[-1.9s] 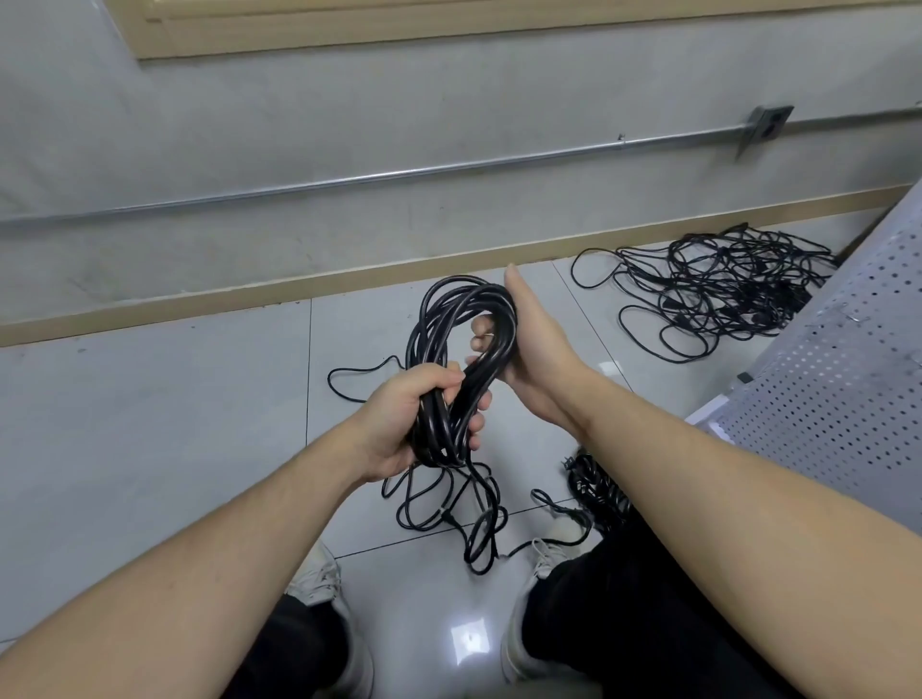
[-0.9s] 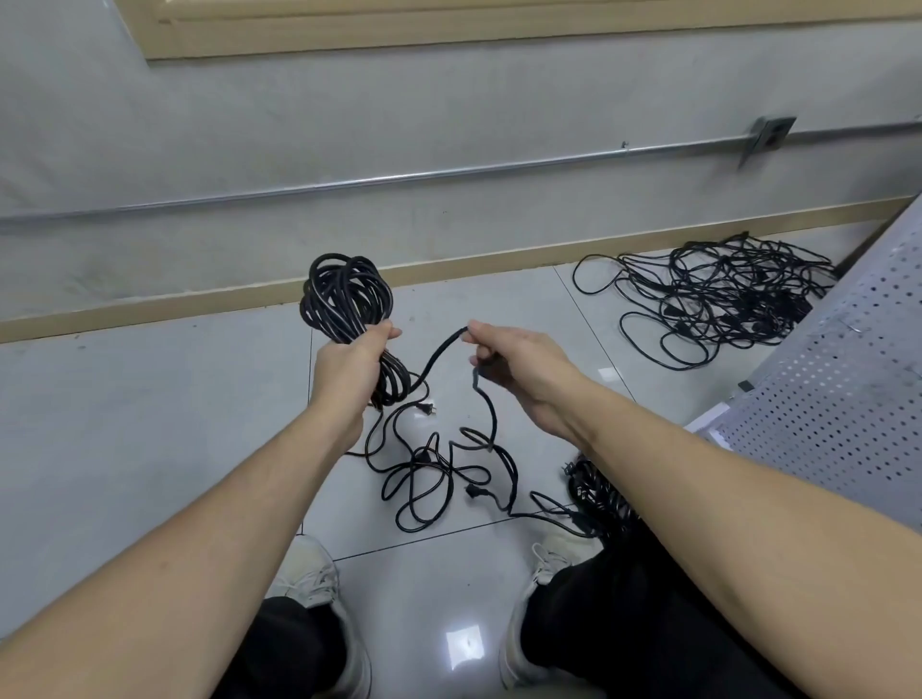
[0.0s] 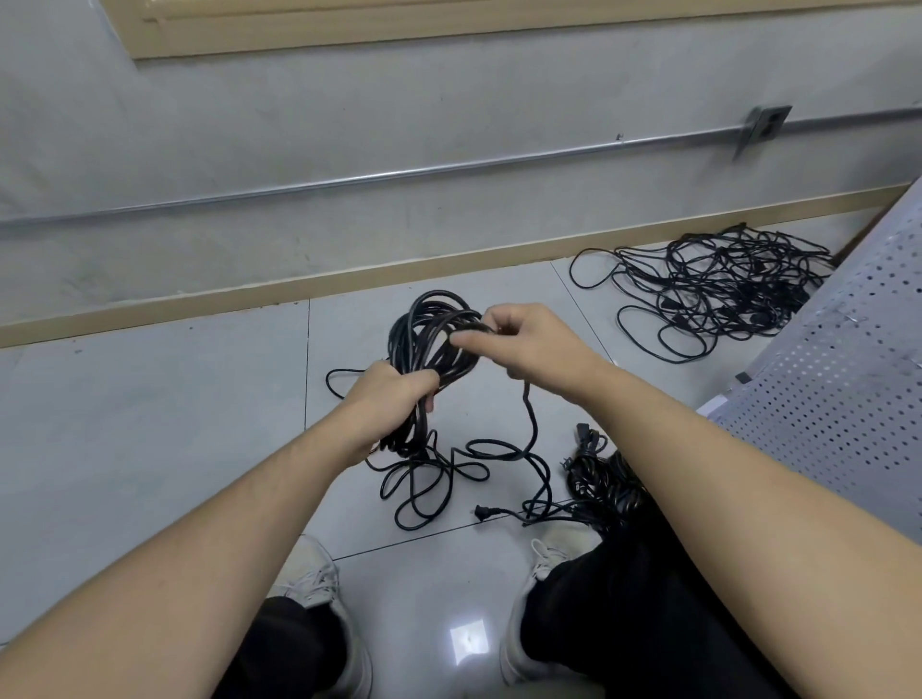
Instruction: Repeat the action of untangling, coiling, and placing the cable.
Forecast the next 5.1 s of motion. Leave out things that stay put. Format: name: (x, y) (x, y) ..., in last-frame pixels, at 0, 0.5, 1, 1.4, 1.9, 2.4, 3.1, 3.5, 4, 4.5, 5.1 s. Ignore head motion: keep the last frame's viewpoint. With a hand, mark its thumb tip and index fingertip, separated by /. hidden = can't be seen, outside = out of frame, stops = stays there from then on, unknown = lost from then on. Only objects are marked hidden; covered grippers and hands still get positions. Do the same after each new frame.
long thick black power cord: (425, 368) (433, 359) (447, 367) (458, 368) (373, 317) (318, 306) (423, 360) (392, 335) (399, 351) (441, 379) (454, 370)
left hand: (439, 383)/(430, 409) (456, 380)/(450, 412) (473, 393)/(451, 420) (486, 396)/(471, 421) (398, 315)/(405, 331) (351, 306)/(355, 331) (456, 367)/(442, 401) (427, 330)/(413, 364) (435, 351)/(420, 379) (461, 393)/(436, 417) (462, 376)/(476, 398)
right hand: (451, 333)/(492, 348) (463, 285)/(465, 286) (480, 273)/(484, 293) (511, 251)/(472, 283) (445, 430)/(449, 440) (438, 407)/(470, 421) (453, 372)/(444, 385) (468, 358)/(482, 375) (489, 297)/(482, 323) (471, 292)/(486, 315) (462, 290)/(494, 301)

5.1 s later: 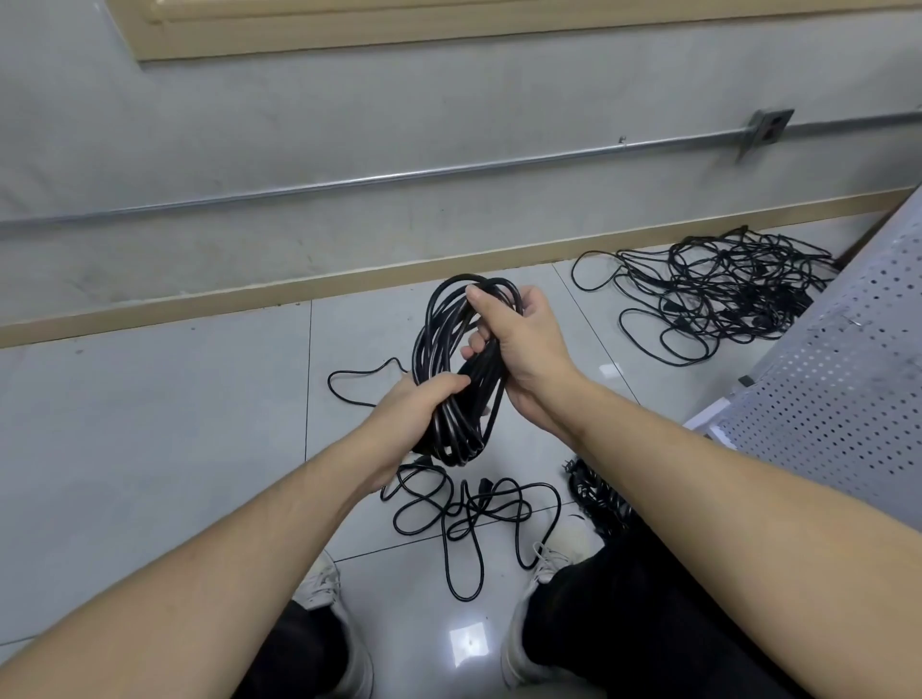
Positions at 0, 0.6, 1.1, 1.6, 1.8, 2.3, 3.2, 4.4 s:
long thick black power cord: (458, 372) (441, 371) (478, 426) (500, 429) (474, 386) (425, 345) (470, 418) (421, 348)
left hand: (466, 378)/(481, 400) (440, 407)/(450, 401) (452, 464)/(438, 445) (485, 474)/(475, 451) (474, 434)/(464, 406) (438, 380)/(404, 309) (478, 421)/(464, 407) (390, 330)/(394, 331)
right hand: (468, 292)/(499, 303) (480, 301)/(487, 317) (482, 323)/(482, 339) (485, 375)/(487, 394) (489, 389)/(514, 407) (459, 383)/(467, 412) (461, 374)/(484, 370) (480, 384)/(532, 402)

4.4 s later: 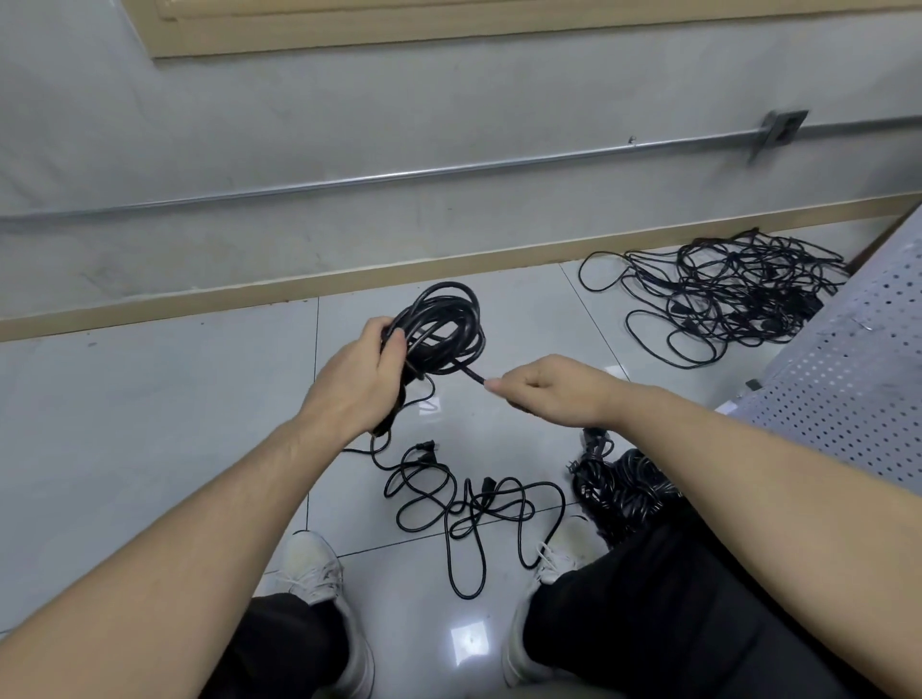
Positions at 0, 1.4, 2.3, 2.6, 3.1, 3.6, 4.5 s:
long thick black power cord: (426, 346) (495, 389) (468, 382) (463, 380) (453, 367) (438, 366) (437, 387)
left hand: (396, 328)/(400, 329) (483, 372)/(482, 387) (492, 373)/(478, 372) (466, 368)/(470, 373) (465, 347)/(464, 351) (430, 328)/(444, 314) (443, 354)/(453, 329)
right hand: (485, 383)/(536, 401) (507, 357)/(499, 386) (495, 362)/(484, 332) (526, 305)/(495, 317) (506, 315)/(499, 289) (497, 315)/(495, 318) (467, 367)/(459, 360)

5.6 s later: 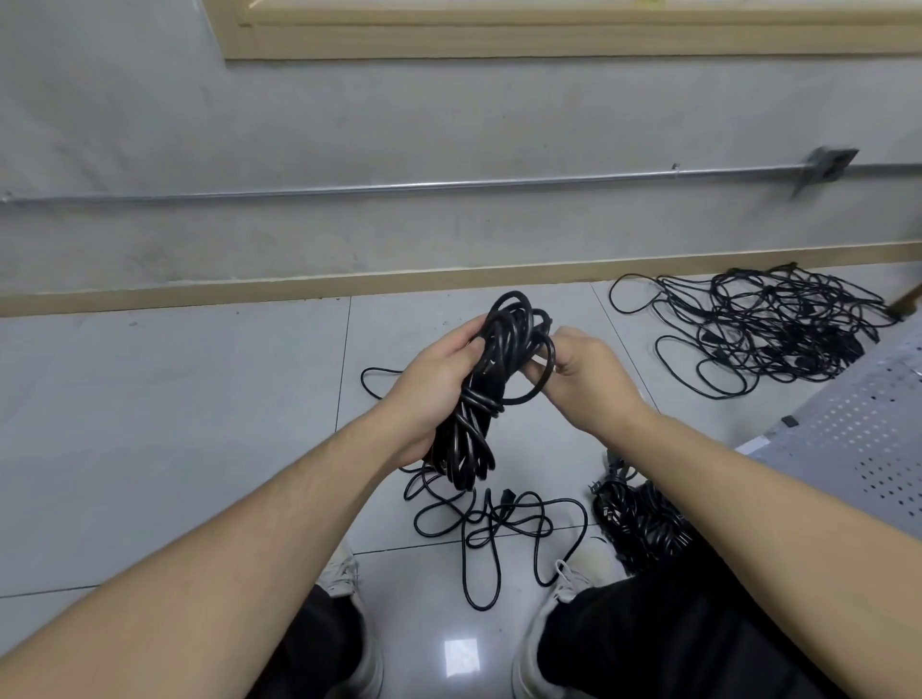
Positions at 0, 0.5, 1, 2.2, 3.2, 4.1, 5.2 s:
long thick black power cord: (487, 386) (503, 373) (513, 368) (511, 385) (491, 391) (477, 371) (670, 462)
left hand: (481, 344)/(509, 320) (488, 335)/(500, 302) (505, 342)/(497, 307) (501, 346)/(508, 320) (497, 341)/(466, 323) (471, 338)/(462, 329) (664, 401)/(652, 407)
right hand: (510, 359)/(502, 366) (520, 351)/(510, 339) (514, 343)/(511, 347) (510, 353)/(504, 350) (484, 370)/(491, 346) (508, 349)/(522, 363) (693, 462)/(678, 448)

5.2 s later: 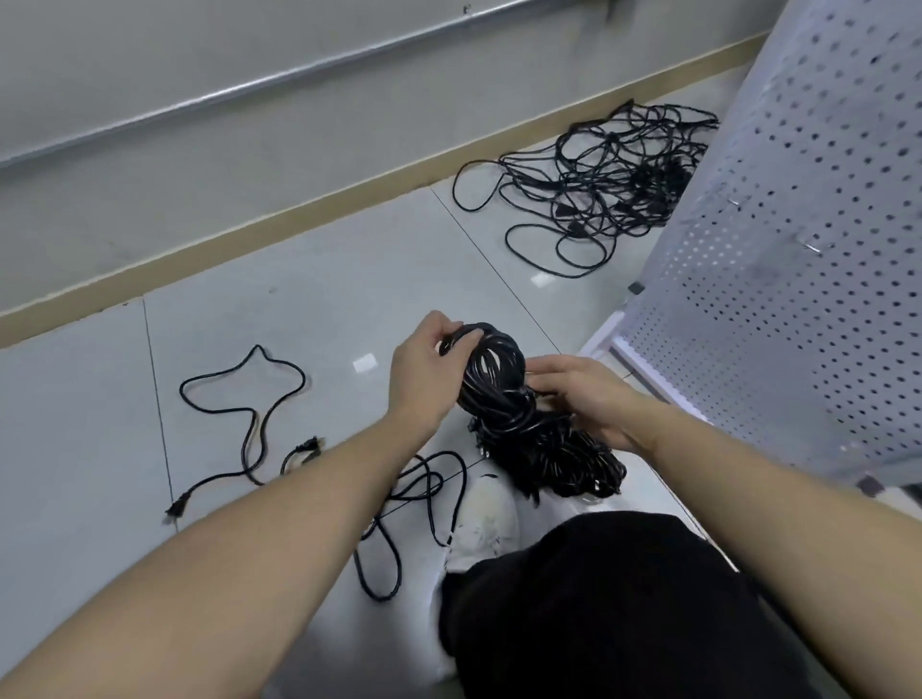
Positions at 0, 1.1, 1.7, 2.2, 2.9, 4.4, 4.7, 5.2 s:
long thick black power cord: (504, 396) (548, 450) (538, 419) stops
short black power cord: (412, 493) (412, 493) (409, 494) (408, 487) (393, 480) (248, 454) (239, 433) (243, 427)
left hand: (475, 330)/(462, 343) (419, 399)/(428, 392) (363, 478)/(374, 469) (386, 529)/(384, 506) (345, 474)/(349, 478) (115, 341)/(161, 337) (163, 347)/(179, 355) (192, 396)/(207, 426)
right hand: (529, 387)/(512, 375) (483, 420)/(471, 417) (412, 478)/(403, 464) (405, 461)/(405, 461) (401, 459)/(400, 461) (104, 325)/(123, 321) (132, 283)/(122, 344) (180, 234)/(156, 296)

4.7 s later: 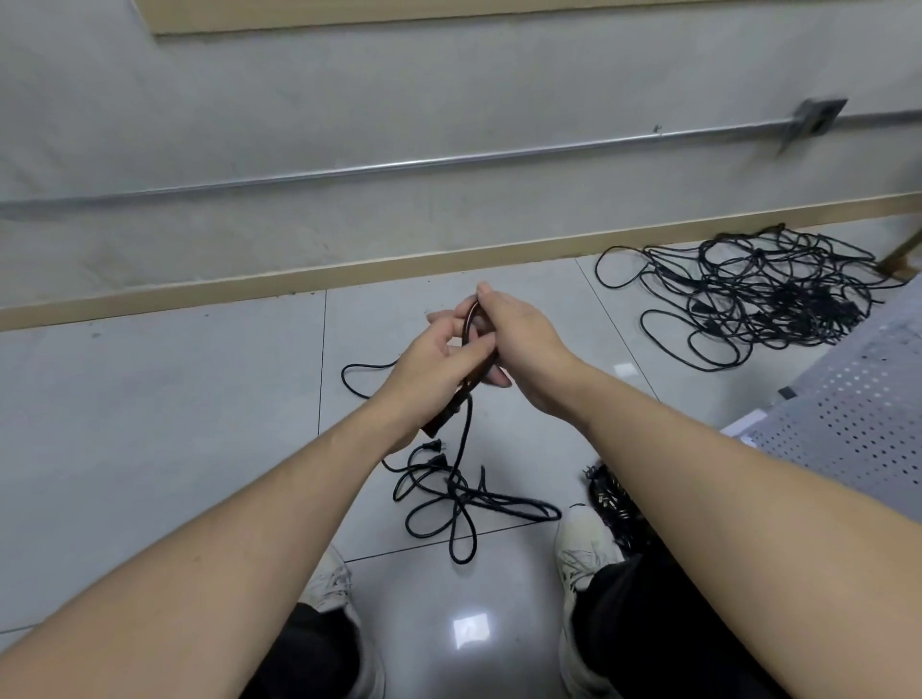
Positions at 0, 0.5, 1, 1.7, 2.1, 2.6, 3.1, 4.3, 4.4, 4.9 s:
short black power cord: (464, 411) (471, 406) (452, 374) (450, 354) (481, 356) (493, 343) (497, 368) (490, 354) (487, 356) (503, 373)
left hand: (496, 331)/(493, 339) (512, 367)/(511, 391) (466, 321)/(479, 330) (455, 335)/(465, 316) (485, 355)/(513, 339) (513, 359)/(491, 359) (542, 407)/(554, 372) (527, 383)/(486, 383) (516, 376)/(482, 387) (526, 388)/(516, 410)
right hand: (481, 286)/(459, 322) (524, 262)/(507, 297) (473, 399)/(446, 415) (507, 310)/(517, 330) (495, 302)/(541, 310) (520, 273)/(540, 272) (517, 265)/(516, 263) (522, 260)/(533, 292) (514, 264)/(540, 284) (519, 260)/(522, 281)

